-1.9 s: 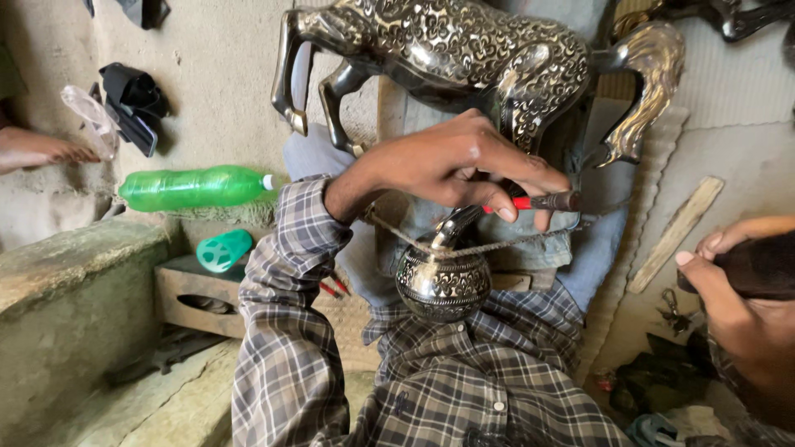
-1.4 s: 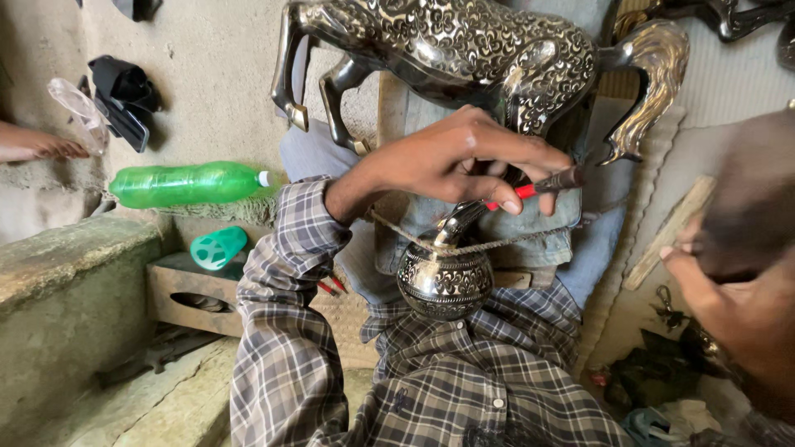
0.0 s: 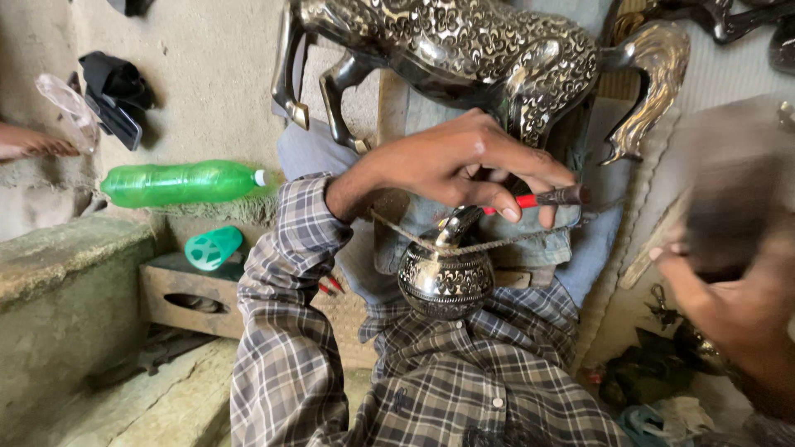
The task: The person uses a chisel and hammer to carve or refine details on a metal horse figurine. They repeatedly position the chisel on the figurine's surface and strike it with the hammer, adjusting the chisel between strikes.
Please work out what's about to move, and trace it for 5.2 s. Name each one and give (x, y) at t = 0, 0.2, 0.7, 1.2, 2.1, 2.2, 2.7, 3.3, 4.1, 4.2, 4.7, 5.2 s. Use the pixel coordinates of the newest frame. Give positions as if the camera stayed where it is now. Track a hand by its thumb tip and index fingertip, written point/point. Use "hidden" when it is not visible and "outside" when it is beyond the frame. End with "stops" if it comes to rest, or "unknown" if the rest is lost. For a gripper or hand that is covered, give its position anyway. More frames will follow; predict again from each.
chisel with red band: (534, 200) (531, 206) (530, 210) (530, 211) (526, 214) (526, 210) (527, 209) (526, 210) (526, 218) (529, 214) (523, 218) (463, 174)
dark wooden bar mallet: (733, 199) (702, 212) (750, 217) (702, 230) (700, 231) (660, 206) (704, 213) (656, 211) (783, 214) (731, 219) (717, 216) (788, 204)
left hand: (515, 220)/(570, 186) (512, 222)/(567, 191) (510, 226)/(562, 196) (512, 227)/(568, 195) (506, 233)/(562, 200) (506, 229)/(563, 194) (510, 227)/(564, 193) (508, 230)/(563, 192) (505, 233)/(556, 199) (508, 231)/(561, 192) (503, 231)/(550, 200) (466, 195)/(464, 149)
right hand: (666, 247)/(689, 225) (677, 255)/(709, 225) (664, 249)/(677, 233) (664, 243)/(712, 201) (662, 253)/(699, 217) (663, 255)/(689, 225) (660, 260)/(708, 205) (664, 255)/(690, 233) (719, 254)/(735, 247) (725, 253)/(743, 239) (731, 263)/(734, 244) (714, 247)/(747, 223)

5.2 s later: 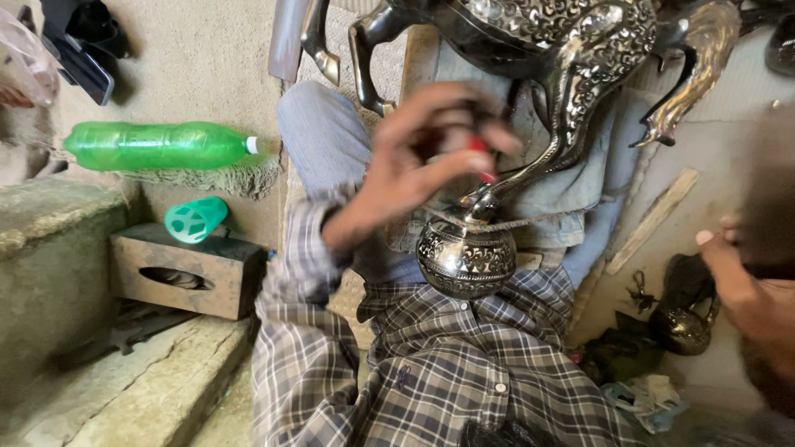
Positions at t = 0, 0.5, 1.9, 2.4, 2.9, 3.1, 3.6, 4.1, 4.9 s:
engraved metal horse figurine on ball base: (534, 27) (513, 20) (493, 22) (511, 21) (506, 9) stops
chisel with red band: (479, 151) (442, 230) (441, 217) (441, 207) (558, 22) (595, 13) (604, 23) (595, 28) (587, 38)
dark wooden bar mallet: (770, 199) (581, 219) (592, 266) (600, 270) (677, 200) outside outside outside outside
left hand: (480, 174)/(484, 125) (502, 264)/(502, 243) (499, 254)/(503, 220) (455, 234)/(459, 223) (560, 50)/outside (600, 44)/outside (599, 51)/outside (590, 56)/outside (578, 59)/outside
right hand: (699, 236)/(732, 215) (572, 242)/(604, 192) (575, 245)/(600, 202) (573, 242)/(602, 203) (627, 209)/(674, 171) (697, 213)/(766, 166) outside outside (779, 45)/outside

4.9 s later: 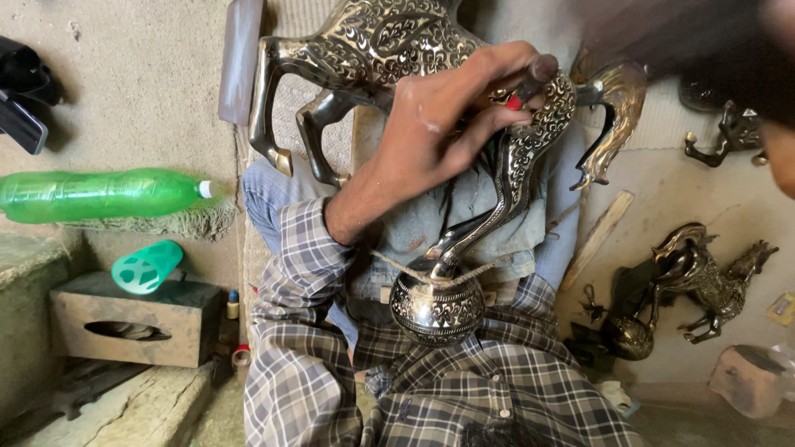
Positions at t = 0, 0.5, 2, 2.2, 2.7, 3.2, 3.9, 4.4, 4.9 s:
chisel with red band: (519, 97) (524, 96) (506, 101) (505, 107) (493, 109) (491, 107) (507, 116) (372, 159) (398, 219)
dark wooden bar mallet: (696, 43) (750, 47) (726, 76) (687, 80) (605, 89) (628, 93) (703, 102) (728, 121) (585, 195)
left hand: (514, 112)/(523, 55) (522, 109)/(532, 49) (484, 112)/(512, 59) (492, 109)/(513, 65) (481, 110)/(508, 70) (478, 113)/(503, 77) (470, 118)/(500, 97) (400, 155)/(398, 136) (405, 231)/(399, 204)
right hand: (685, 88)/(707, 93) (686, 93)/(704, 97) (689, 117)/(696, 116) (686, 121)/(693, 120) (680, 128)/(683, 125) (680, 134)/(680, 131) (682, 144)/(679, 139) (677, 159)/(672, 154) (562, 209)/(604, 170)

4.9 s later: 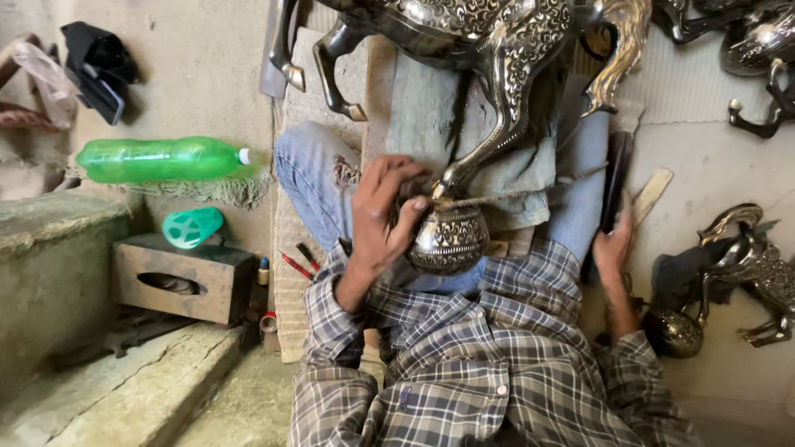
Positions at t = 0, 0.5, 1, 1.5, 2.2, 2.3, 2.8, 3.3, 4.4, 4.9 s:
engraved metal horse figurine on ball base: (472, 25) (478, 30) (450, 56) (451, 45) stops
chisel with red band: (416, 186) (434, 162) (486, 216) (342, 198) (248, 169) (298, 182) (473, 73) (489, 57) (469, 80) (475, 85)
dark wooden bar mallet: (616, 174) (612, 169) (605, 161) (605, 161) (605, 161) (605, 161) (600, 177) (734, 162) outside outside
thin twisted rope: (484, 200) (494, 207) (499, 210) (445, 199) (469, 217) stops
left hand: (422, 197)/(418, 173) (462, 174)/(441, 161) (482, 219)/(475, 200) (359, 176)/(349, 178) (265, 166)/(245, 132) (305, 165)/(306, 125) (475, 63)/(483, 31) (490, 79)/(504, 16) (467, 93)/(485, 47) (465, 93)/(489, 58)
right hand: (596, 197)/(642, 155) (525, 204)/(530, 163) (556, 215)/(540, 188) (541, 182)/(547, 173) (587, 150)/(607, 127) (598, 153)/(623, 131) (588, 210)/(598, 180) (646, 227)/(667, 183) (625, 165)/(725, 107) (638, 153)/(669, 86)

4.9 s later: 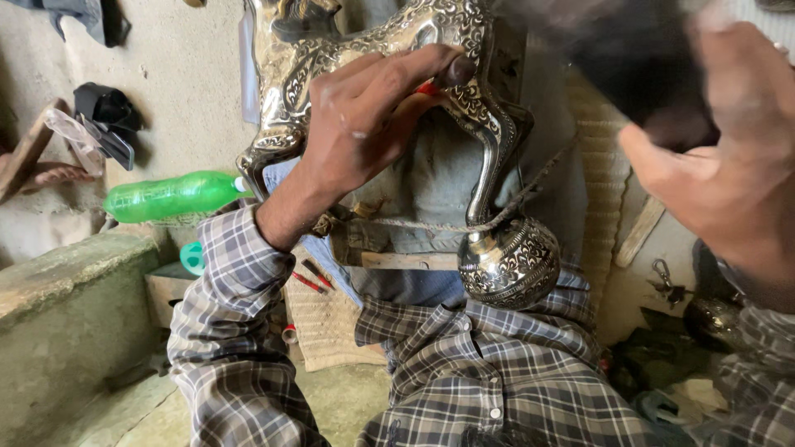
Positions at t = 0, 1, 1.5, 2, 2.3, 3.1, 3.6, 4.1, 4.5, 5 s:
dark wooden bar mallet: (627, 62) hidden hidden (518, 63) hidden hidden (570, 69) (676, 65) (554, 63) (590, 80)
left hand: (431, 93)/(439, 57) (426, 87)/(434, 35) (431, 86)/(440, 45) (432, 91)/(442, 51) (423, 88)/(444, 45) (429, 90)/(445, 53) stops
right hand: (634, 130)/(647, 52) (629, 96)/outside (628, 105)/(630, 20) (631, 107)/(631, 3) (639, 102)/(645, 3) (635, 99)/(628, 18) (639, 96)/(667, 22) (660, 100)/(672, 101) (650, 104)/(662, 88) (644, 109)/(661, 49)

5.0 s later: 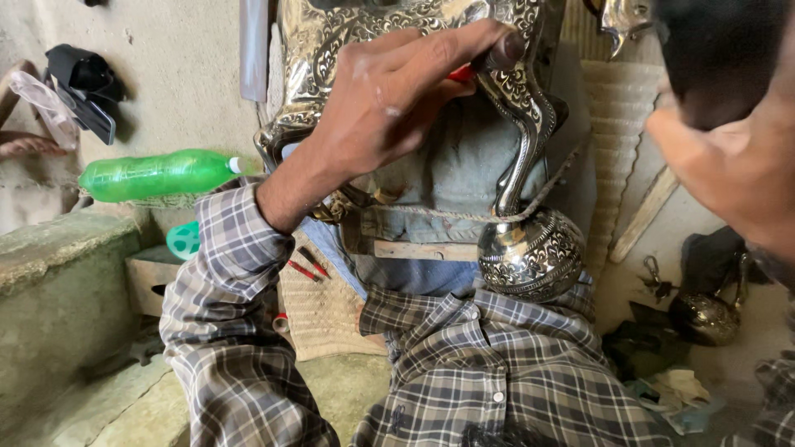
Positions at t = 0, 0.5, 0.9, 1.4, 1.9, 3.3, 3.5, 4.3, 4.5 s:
chisel with red band: (471, 71) (466, 76) (470, 77) (473, 78) (475, 78) (482, 77) stops
dark wooden bar mallet: (720, 60) (581, 54) (624, 51) (731, 54) (637, 46) (644, 48) (642, 43) (794, 27) (654, 40)
left hand: (444, 80)/(475, 39) (450, 83)/(478, 41) (450, 88)/(481, 48) (458, 85)/(483, 43) (457, 88)/(484, 45) (466, 86)/(494, 51) (470, 84)/(497, 45) (468, 82)/(502, 42) (478, 80)/(505, 46)
right hand: (662, 107)/(690, 47) (663, 118)/(696, 68) (670, 121)/(698, 83) (685, 119)/(699, 86) (682, 118)/(700, 83) (728, 106)/(733, 117) (739, 97)/(745, 98) (731, 83)/(744, 56) (740, 84)/(758, 36)

